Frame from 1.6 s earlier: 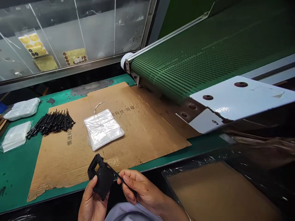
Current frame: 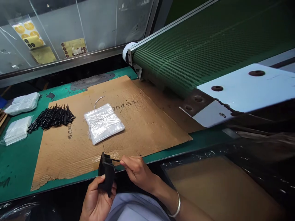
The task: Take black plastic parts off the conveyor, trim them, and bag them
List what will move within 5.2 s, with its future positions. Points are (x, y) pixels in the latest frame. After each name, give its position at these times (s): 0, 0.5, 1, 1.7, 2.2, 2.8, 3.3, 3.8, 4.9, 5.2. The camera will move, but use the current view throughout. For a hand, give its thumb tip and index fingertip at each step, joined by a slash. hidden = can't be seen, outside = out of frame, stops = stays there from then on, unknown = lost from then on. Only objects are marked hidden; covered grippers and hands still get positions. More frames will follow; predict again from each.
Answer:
black plastic housing: (106, 174) (108, 179) (107, 178) (112, 190) (118, 205) (113, 201) (112, 192) (109, 167) (107, 181) (113, 183)
thin black plastic stick: (116, 160) (115, 172) (112, 197) (118, 166) (122, 183) (128, 214) (123, 172) hidden (113, 210) (117, 187)
left hand: (106, 176)/(105, 174) (109, 170)/(109, 162) (110, 170)/(110, 164) (110, 175)/(107, 164) (107, 192)/(109, 180) (102, 185)/(105, 173) (109, 180)/(111, 168) (101, 161)/(104, 156) (105, 168)/(103, 164) (105, 170)/(103, 159)
right hand: (121, 162)/(126, 173) (117, 179)/(123, 189) (120, 191)/(129, 200) (122, 167)/(128, 178) (122, 183)/(129, 193) (134, 205)/(140, 212) (129, 184)/(123, 182) (116, 180)/(117, 176) (123, 193)/(128, 200) (120, 166)/(121, 180)

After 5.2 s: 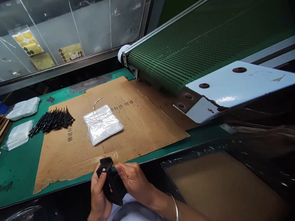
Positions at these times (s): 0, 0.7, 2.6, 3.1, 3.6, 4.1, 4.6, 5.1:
black plastic housing: (112, 181) (102, 190) (120, 146) stops
thin black plastic stick: (115, 185) (120, 152) (143, 137) stops
clear plastic bag: hidden hidden hidden hidden (94, 125) (106, 161) (109, 173) (124, 156)
left hand: (104, 169)/(102, 159) (107, 177)/(116, 172) unknown
right hand: (118, 165)/(120, 179) (126, 147)/(127, 160) (98, 133)/(97, 132) (96, 135)/(97, 136) (91, 115)/(94, 121) (85, 144)/(89, 151) (113, 169)/(124, 170) (109, 184)/(122, 183)

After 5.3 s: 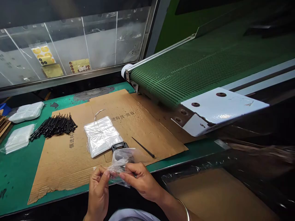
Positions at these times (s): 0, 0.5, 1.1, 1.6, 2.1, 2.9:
black plastic housing: (121, 151) (121, 151) (121, 151) (133, 179) (112, 172) (116, 163)
clear plastic bag: (122, 163) (118, 169) (97, 167) (103, 165) (104, 164) (127, 172)
left hand: (108, 169)/(108, 176) (105, 165)/(102, 166) (87, 164)/(88, 156) (93, 164)/(94, 158) (100, 171)/(97, 163) (141, 211)/(139, 189)
right hand: (119, 173)/(134, 180) (123, 158)/(123, 160) (127, 154)/(126, 150) (139, 172)/(135, 177) (121, 172)/(120, 173) (127, 161)/(126, 160)

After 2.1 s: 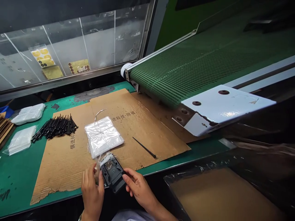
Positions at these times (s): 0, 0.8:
black plastic housing: (113, 173) (116, 164)
clear plastic bag: (104, 165) (127, 173)
left hand: (101, 172)/(98, 164) (141, 213)/(139, 191)
right hand: (122, 173)/(120, 174) (128, 162)/(127, 161)

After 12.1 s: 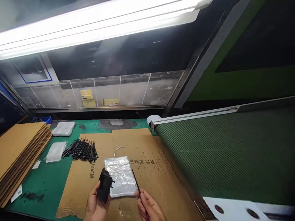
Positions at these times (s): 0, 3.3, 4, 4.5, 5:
thin black plastic stick: hidden outside (123, 195) (127, 202) (135, 205)
black plastic housing: (105, 185) (92, 190) (107, 188) (110, 195) (111, 195)
left hand: (102, 182)/(104, 182) (90, 187)/(89, 185) (104, 183)/(107, 184) (105, 189)/(111, 190) (106, 192)/(112, 191)

